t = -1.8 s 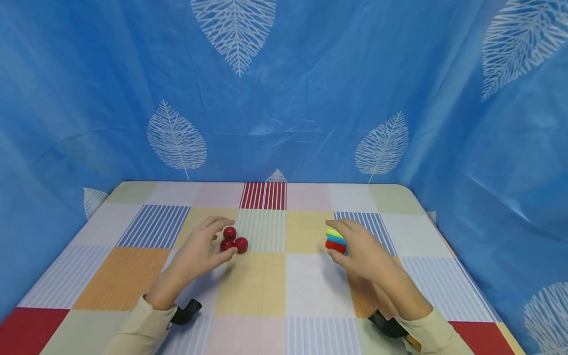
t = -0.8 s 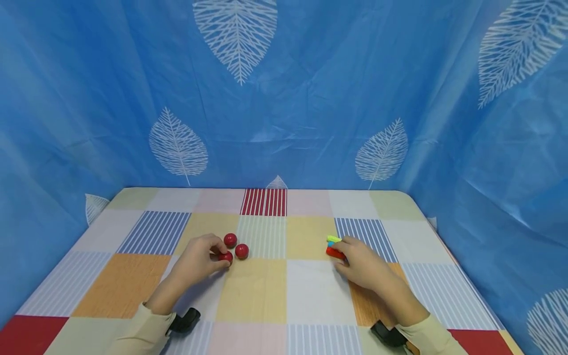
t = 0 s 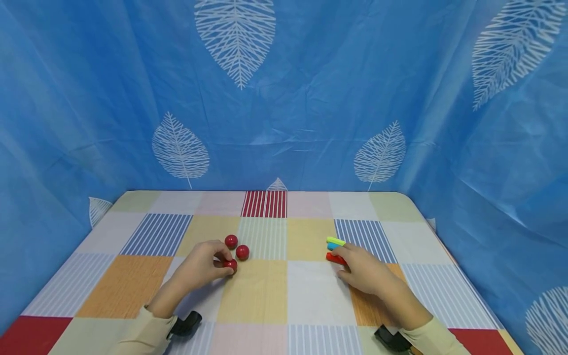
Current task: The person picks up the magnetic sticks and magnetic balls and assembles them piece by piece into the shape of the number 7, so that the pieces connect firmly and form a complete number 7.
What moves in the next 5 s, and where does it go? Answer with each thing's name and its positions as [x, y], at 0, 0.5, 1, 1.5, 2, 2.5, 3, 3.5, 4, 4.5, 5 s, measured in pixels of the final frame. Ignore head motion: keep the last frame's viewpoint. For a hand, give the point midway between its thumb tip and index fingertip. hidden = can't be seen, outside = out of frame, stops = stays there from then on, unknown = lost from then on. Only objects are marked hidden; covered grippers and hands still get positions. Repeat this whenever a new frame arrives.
red magnetic ball: [230, 266] [231, 268] [238, 277] [253, 287] [260, 289] [262, 290] [262, 290] [261, 290] stops
red magnetic stick: [335, 258] [337, 268] [336, 276] [334, 280] [327, 281] [319, 284] [311, 286] [301, 289] [291, 291] [283, 291] [276, 293]
left hand: [232, 269] [233, 271] [240, 278] [256, 288] [265, 290] [267, 291] [265, 292] [263, 293] [260, 294] stops
right hand: [337, 264] [338, 273] [338, 280] [336, 284] [328, 285] [322, 287] [315, 288] [304, 291] [295, 294] [287, 295] [280, 296]

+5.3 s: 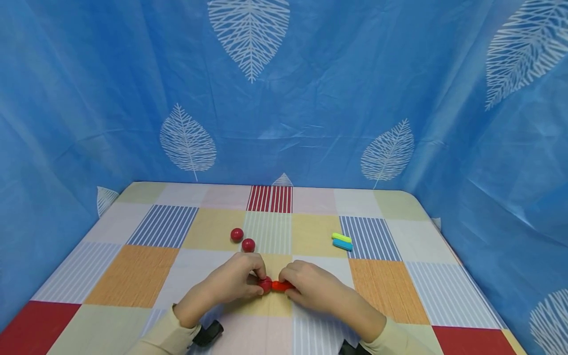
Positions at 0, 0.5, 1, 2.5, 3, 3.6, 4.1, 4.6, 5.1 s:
red magnetic ball: [248, 246] [248, 246] [248, 246] [253, 247] [271, 252] [289, 258] [300, 264] [303, 270] [309, 279]
right hand: [286, 289] [286, 267] [269, 253] [256, 250] [274, 256] [291, 262] [301, 268] [305, 274] [311, 284]

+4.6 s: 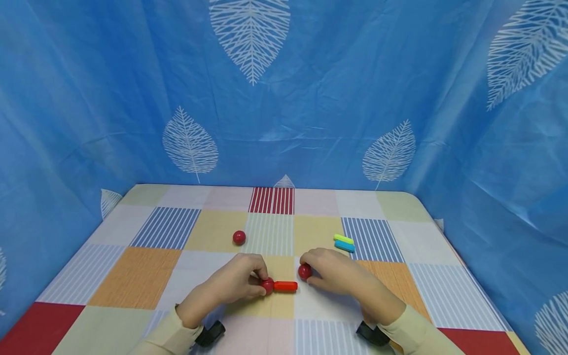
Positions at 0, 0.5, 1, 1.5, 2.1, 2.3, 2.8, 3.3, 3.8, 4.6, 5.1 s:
red magnetic ball: [304, 271] [310, 280] [308, 287] stops
blue magnetic stick: [344, 246] [344, 246] [344, 246] [344, 246] [343, 247] [343, 247] [342, 248] [338, 258] [335, 265] [332, 281] [329, 286]
right hand: [306, 275] [312, 285] [310, 292] [305, 294] [326, 263] [336, 255] [344, 250] [339, 262] [337, 271] [333, 284] [334, 292]

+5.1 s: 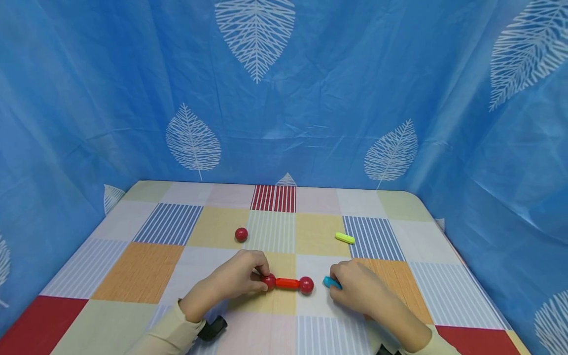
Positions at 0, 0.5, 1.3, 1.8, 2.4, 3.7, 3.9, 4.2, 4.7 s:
blue magnetic stick: [331, 283] [326, 287] [316, 308] [303, 312] [302, 303] stops
right hand: [335, 289] [331, 293] [318, 311] [307, 313] [306, 307] [320, 297] [330, 278] [342, 254] [350, 238]

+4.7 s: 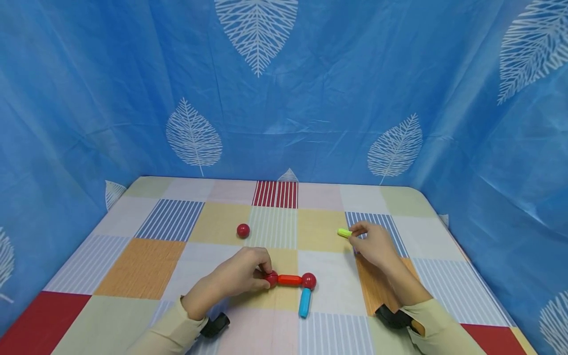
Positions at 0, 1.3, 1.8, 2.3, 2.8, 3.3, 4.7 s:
yellow magnetic stick: [345, 233] [347, 243] [344, 259] [346, 266] [342, 271] [335, 290] [299, 330]
right hand: [353, 235] [352, 247] [351, 263] [352, 271] [350, 278] [339, 295] [303, 335]

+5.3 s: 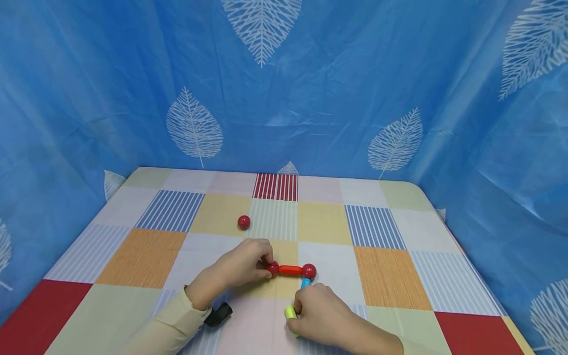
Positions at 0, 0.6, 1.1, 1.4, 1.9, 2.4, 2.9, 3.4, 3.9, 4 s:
blue magnetic stick: [305, 283] [306, 292] [307, 300] [308, 299] [311, 296] [309, 292] stops
left hand: [272, 273] [272, 273] [275, 271] [278, 283] [286, 319] [287, 323] [291, 320] [291, 321] [286, 321] [283, 319]
right hand: [297, 325] [296, 301] [303, 306] [304, 304] [305, 300] stops

